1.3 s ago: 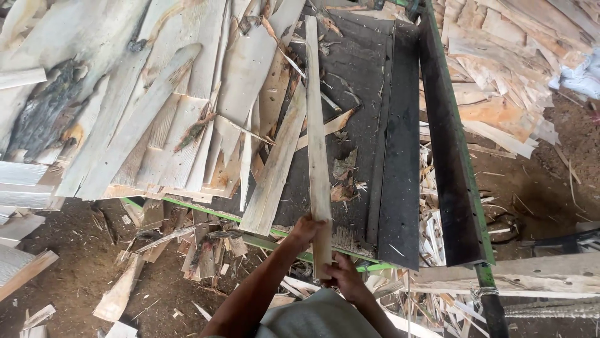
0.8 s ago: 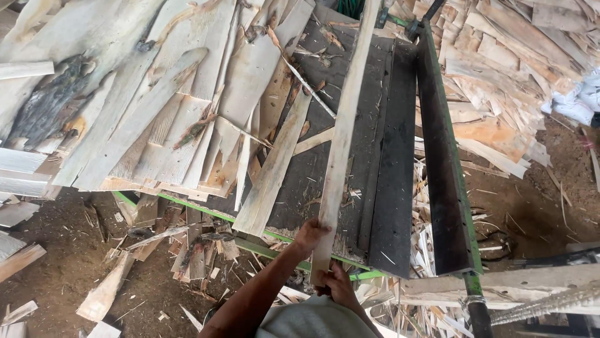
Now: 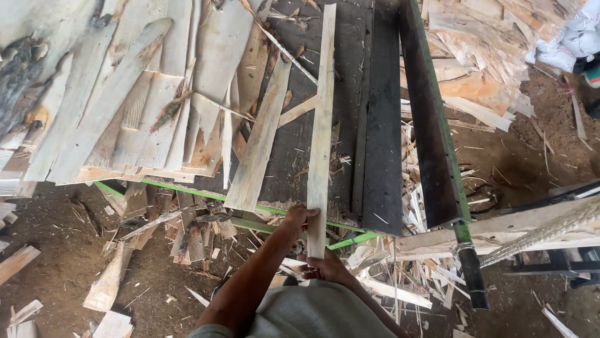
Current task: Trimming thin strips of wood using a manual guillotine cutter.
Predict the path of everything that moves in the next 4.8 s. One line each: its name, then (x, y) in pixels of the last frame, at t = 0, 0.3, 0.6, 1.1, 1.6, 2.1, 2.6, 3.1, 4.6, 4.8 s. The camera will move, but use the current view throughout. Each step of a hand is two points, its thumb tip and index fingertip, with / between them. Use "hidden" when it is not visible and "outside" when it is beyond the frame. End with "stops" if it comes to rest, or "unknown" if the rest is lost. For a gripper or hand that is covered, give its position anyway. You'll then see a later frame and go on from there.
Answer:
long narrow pale wood strip: (322, 131) (317, 128) (224, 117) outside hidden hidden hidden hidden hidden hidden
tapered wood veneer strip: (262, 136) (262, 136) (262, 136) (262, 136) (258, 138) (277, 181) (369, 195) (393, 172) (425, 158) (422, 148)
green guillotine blade arm with black handle: (431, 122) (431, 122) (431, 122) (431, 122) (431, 122) (431, 122) (431, 122) (431, 122) (492, 147) (476, 147)
left hand: (319, 210)/(316, 210) (309, 219)/(302, 213) (249, 213)/(242, 214) (4, 226)/outside (198, 256)/(199, 245) (273, 233)/(271, 226) (337, 244)/(334, 238) (354, 244)/(348, 237) (374, 219)/(364, 191) (374, 212)/(365, 185)
right hand: (308, 258)/(306, 245) (300, 266)/(294, 258) (265, 267)/(265, 262) (257, 200)/(272, 179) (265, 203)/(286, 187) (305, 249)/(304, 238) (353, 272)/(353, 263) (361, 264)/(360, 256) (447, 278)/(443, 256) (437, 281)/(443, 255)

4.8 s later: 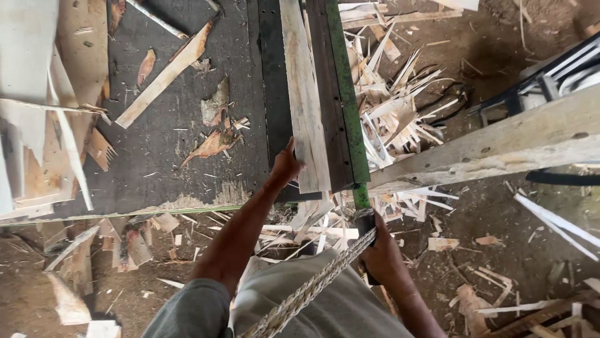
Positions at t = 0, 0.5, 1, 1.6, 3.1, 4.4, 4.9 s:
tapered wood veneer strip: (304, 94) (304, 89) (307, 94) (295, 87) (185, 144) (151, 79) (168, 134)
green guillotine blade arm with black handle: (342, 94) (334, 93) (346, 92) (334, 90) (337, 97) (342, 97) (342, 109)
left hand: (304, 166)/(291, 135) (305, 157)/(293, 127) (304, 157)/(294, 131) (294, 147)/(292, 133) (196, 135)/(202, 134) (179, 101)/(168, 85) (207, 146)/(188, 141)
right hand: (358, 242)/(369, 209) (348, 235)/(361, 206) (365, 235)/(370, 220) (343, 231)/(353, 215) (349, 237)/(360, 217) (346, 224)/(356, 212) (347, 233)/(353, 224)

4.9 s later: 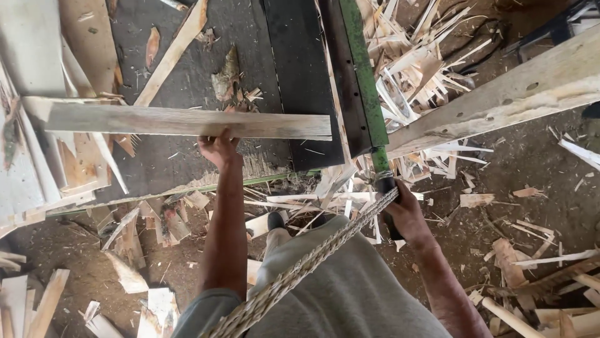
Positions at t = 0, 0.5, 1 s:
tapered wood veneer strip: (189, 122) (214, 156) (218, 145)
left hand: (228, 129)/(209, 127) (238, 163)/(229, 159) (245, 141)/(245, 139)
right hand: (377, 201)/(382, 191) (354, 167)/(352, 162) (414, 175)/(390, 169)

